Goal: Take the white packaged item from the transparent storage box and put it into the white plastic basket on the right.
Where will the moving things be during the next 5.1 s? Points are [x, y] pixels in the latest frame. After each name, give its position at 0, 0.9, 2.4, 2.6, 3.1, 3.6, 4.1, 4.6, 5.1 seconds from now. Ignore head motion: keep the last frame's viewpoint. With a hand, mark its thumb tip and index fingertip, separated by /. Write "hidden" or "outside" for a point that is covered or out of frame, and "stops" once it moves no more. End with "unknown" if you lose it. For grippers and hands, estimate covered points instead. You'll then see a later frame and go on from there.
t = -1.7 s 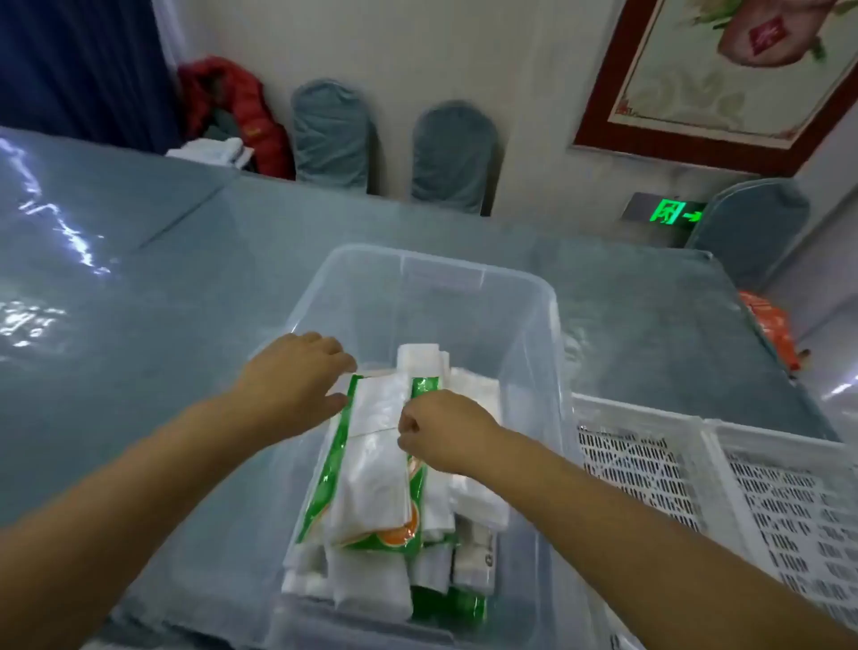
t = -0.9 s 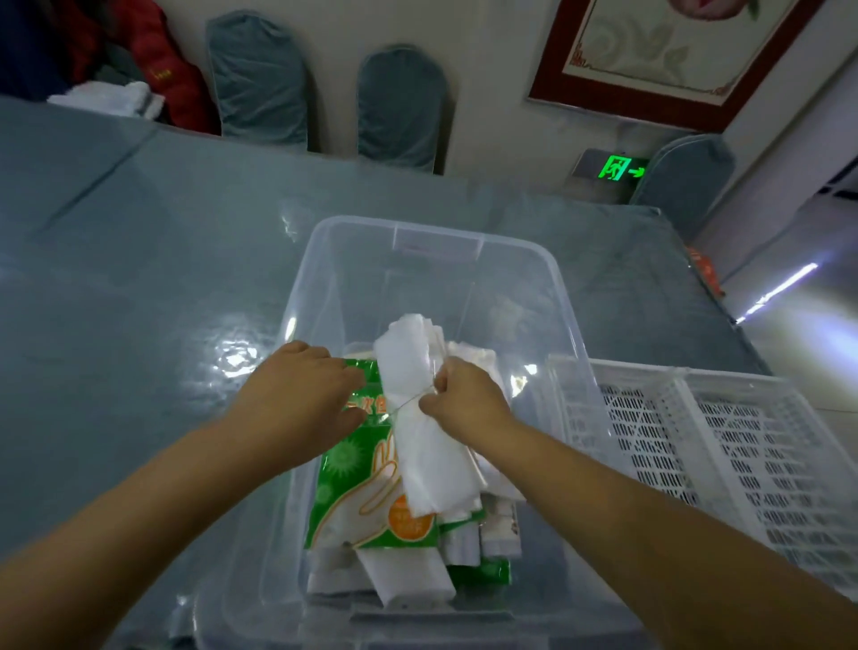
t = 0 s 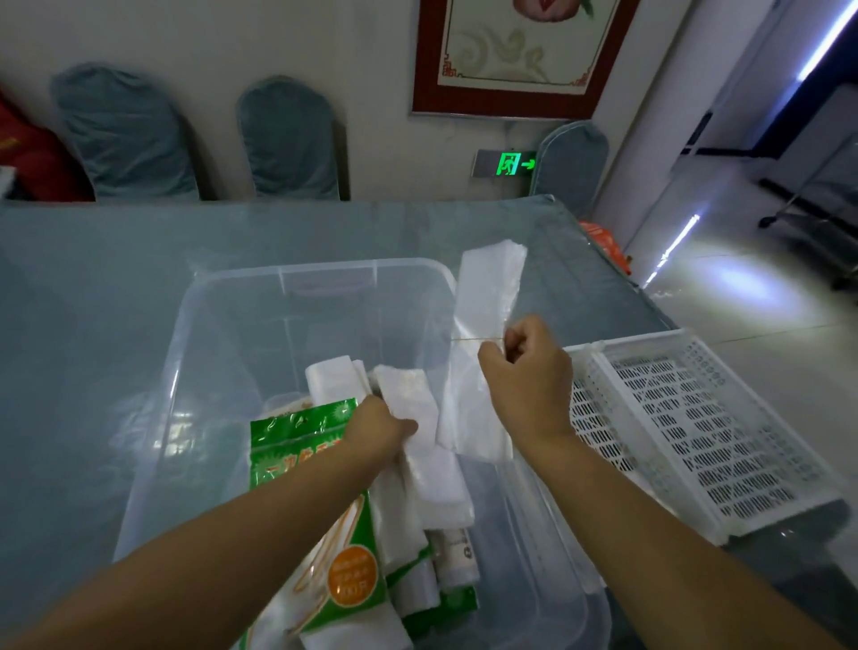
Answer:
banded bundle of translucent bags: [480, 351] [501, 344] [790, 388] [765, 408] [721, 447] [710, 446] stops
banded bundle of translucent bags: [422, 445] [423, 431] [736, 396] [724, 413] [687, 453] stops
left hand: [413, 425]/[398, 419] [412, 428]/[408, 403] [766, 394]/[745, 359] [748, 409]/[738, 379] [696, 448]/[672, 411] [695, 451]/[700, 409] [724, 442]/[733, 436] [729, 461]/[743, 455] [731, 476]/[751, 462]
right hand: [490, 346]/[505, 352] [512, 340]/[526, 350] [790, 373]/[789, 365] [767, 398]/[769, 379] [729, 445]/[712, 408] [725, 450]/[705, 404] [729, 447]/[711, 421] [732, 441]/[715, 418] [735, 438]/[716, 421]

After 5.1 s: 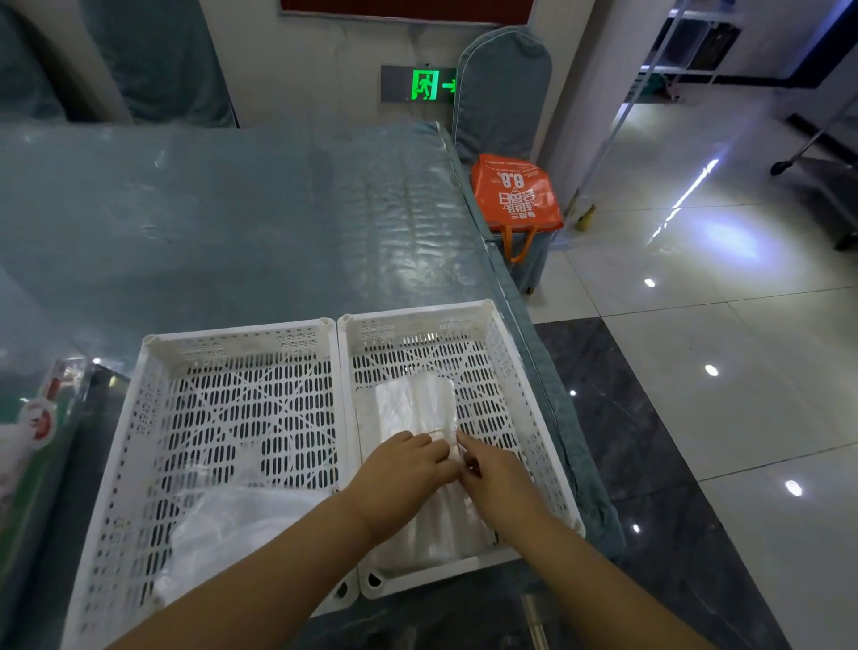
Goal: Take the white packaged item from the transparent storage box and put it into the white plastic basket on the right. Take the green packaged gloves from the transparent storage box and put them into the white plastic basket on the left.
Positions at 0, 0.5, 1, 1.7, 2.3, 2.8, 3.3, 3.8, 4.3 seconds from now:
banded bundle of translucent bags: [445, 466] [414, 449] stops
banded bundle of translucent bags: [406, 466] [372, 453] stops
green pack of gloves: hidden hidden outside outside outside outside [66, 337] [163, 368] [209, 372]
left hand: [427, 508]/[451, 492] [424, 485]/[431, 434] outside outside outside outside outside [37, 341]/[45, 326] [166, 436]/[211, 376]
right hand: [453, 456]/[446, 429] [460, 442]/[451, 440] [8, 352]/[5, 357] outside outside outside [212, 323]/[198, 312] [241, 339]/[218, 330] [253, 334]/[251, 311]

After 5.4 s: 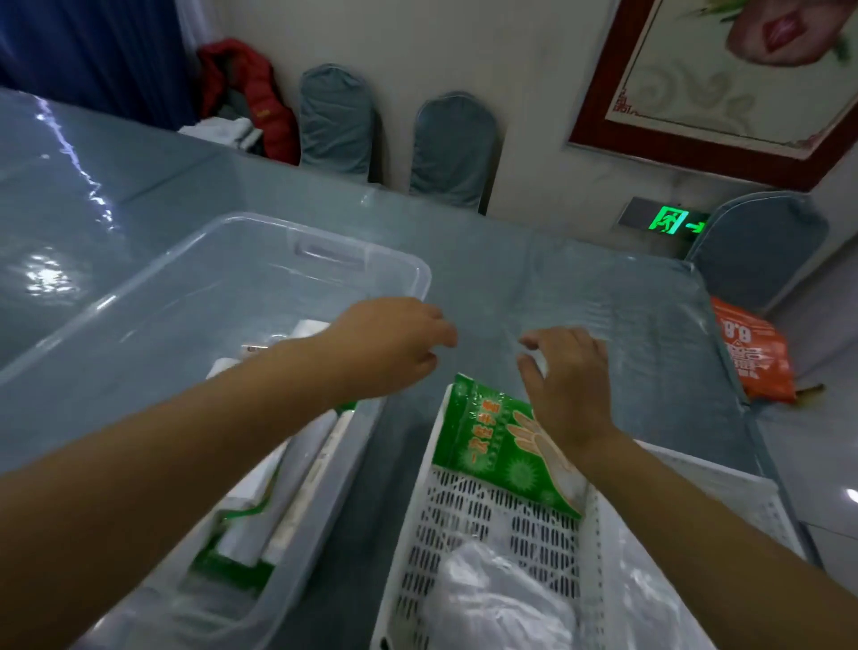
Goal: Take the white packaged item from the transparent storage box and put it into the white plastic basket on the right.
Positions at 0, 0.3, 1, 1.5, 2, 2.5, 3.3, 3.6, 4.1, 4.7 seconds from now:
banded bundle of white bags: [275, 422] [275, 422] [277, 408] [271, 408] [241, 354] [107, 247] [106, 261] [170, 246] [454, 298] [825, 610]
banded bundle of white bags: [221, 373] [221, 373] [221, 373] [221, 373] [221, 373] [221, 373] [140, 427] [193, 308] [516, 338] outside
left hand: [439, 349]/[460, 335] [259, 344]/[275, 332] [176, 337]/[196, 331] [177, 336]/[180, 337] [192, 321]/[204, 296] [69, 256]/[90, 259] [77, 265]/[89, 267] [141, 251]/[147, 247] [459, 311]/[464, 296] outside
right hand: [527, 355]/[527, 343] [344, 285]/[336, 277] [261, 377]/[302, 380] [263, 373]/[293, 358] [229, 325]/[243, 321] [221, 331]/[219, 348] [175, 403]/[227, 402] [250, 288]/[281, 280] [510, 289]/[550, 277] outside

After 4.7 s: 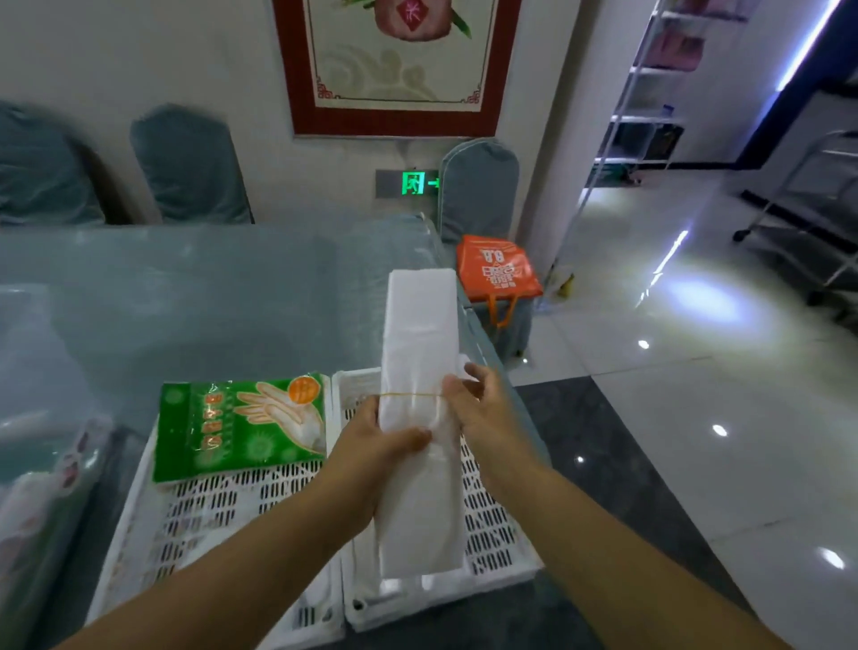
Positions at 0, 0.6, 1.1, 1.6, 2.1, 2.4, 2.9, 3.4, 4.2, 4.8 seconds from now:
banded bundle of white bags: [409, 422] [524, 440] [478, 451] [477, 458] [475, 458] [475, 458] [467, 461] [464, 435] stops
banded bundle of white bags: [424, 418] [506, 437] [461, 454] [460, 459] [458, 458] [457, 462] [449, 465] [455, 462] [432, 434] [432, 434]
left hand: [428, 435]/[417, 400] [444, 450]/[448, 426] [461, 501]/[468, 419] [450, 497]/[467, 438] [461, 466]/[476, 440] [444, 468]/[467, 450] [442, 454]/[465, 455] [449, 447]/[473, 448] [412, 491]/[428, 488] [422, 475]/[444, 457]
right hand: [442, 373]/[450, 365] [507, 414]/[529, 416] [458, 421]/[478, 430] [489, 451]/[481, 429] [484, 436]/[480, 431] [482, 441]/[487, 434] [478, 452]/[483, 432] [505, 464]/[507, 460] [459, 501]/[480, 465] [460, 502]/[477, 475]

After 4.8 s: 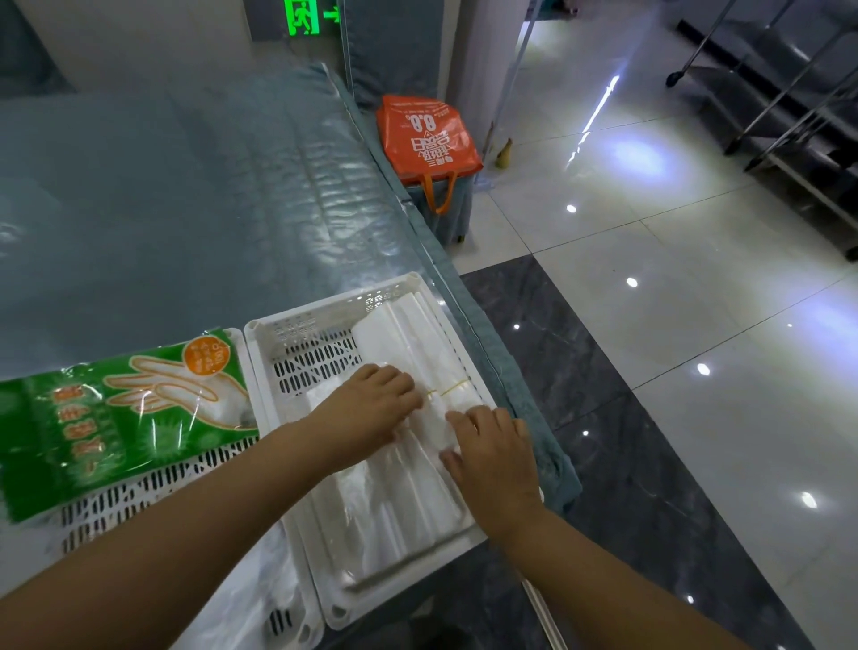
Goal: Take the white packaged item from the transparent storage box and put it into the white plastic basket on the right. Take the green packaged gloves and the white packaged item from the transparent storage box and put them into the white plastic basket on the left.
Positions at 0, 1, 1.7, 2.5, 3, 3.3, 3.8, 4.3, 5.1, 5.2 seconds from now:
green pack of gloves: hidden hidden hidden outside outside hidden hidden outside [108, 435] [113, 435]
left hand: [391, 435]/[415, 409] [300, 510]/[329, 468] unknown
right hand: [441, 459]/[457, 427] [385, 464]/[384, 430] unknown

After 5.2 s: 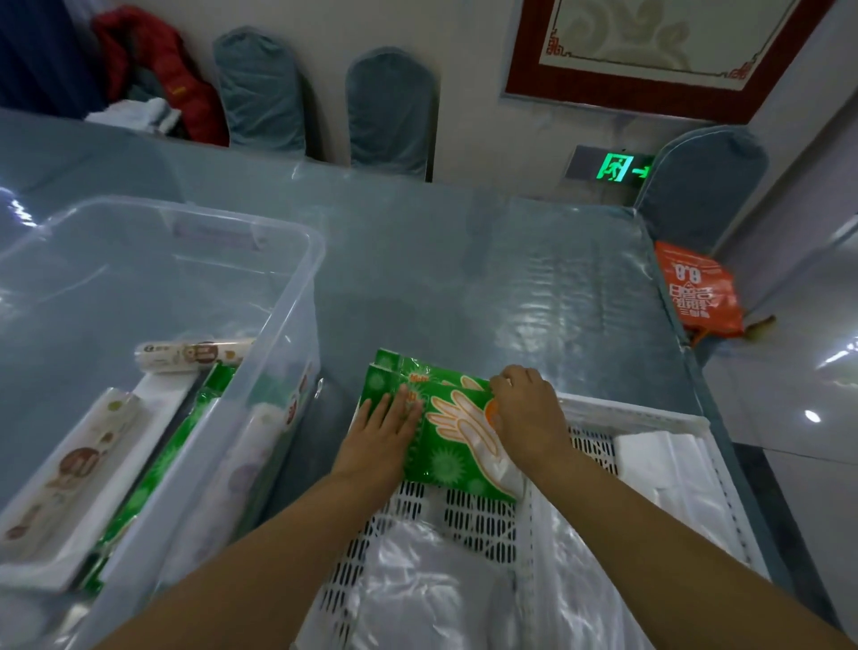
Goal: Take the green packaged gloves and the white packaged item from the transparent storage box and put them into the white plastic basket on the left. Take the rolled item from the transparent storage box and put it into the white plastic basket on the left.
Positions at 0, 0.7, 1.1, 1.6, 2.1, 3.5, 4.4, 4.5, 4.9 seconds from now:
loose stack of clear plastic gloves: [429, 590] [429, 590] [429, 590] [426, 623] [450, 450] [450, 434] [339, 395] stops
left hand: [395, 444]/[417, 390] [394, 451]/[423, 392] [417, 543]/[434, 493] [400, 601]/[408, 568] [409, 431]/[403, 387] [428, 413]/[421, 366] outside outside outside
right hand: [496, 409]/[494, 388] [463, 494]/[470, 410] [454, 552]/[459, 511] [453, 612]/[459, 588] [472, 428]/[478, 425] [468, 404]/[460, 376] [79, 383]/[89, 364] [105, 404]/[118, 385] [153, 430]/[194, 406]

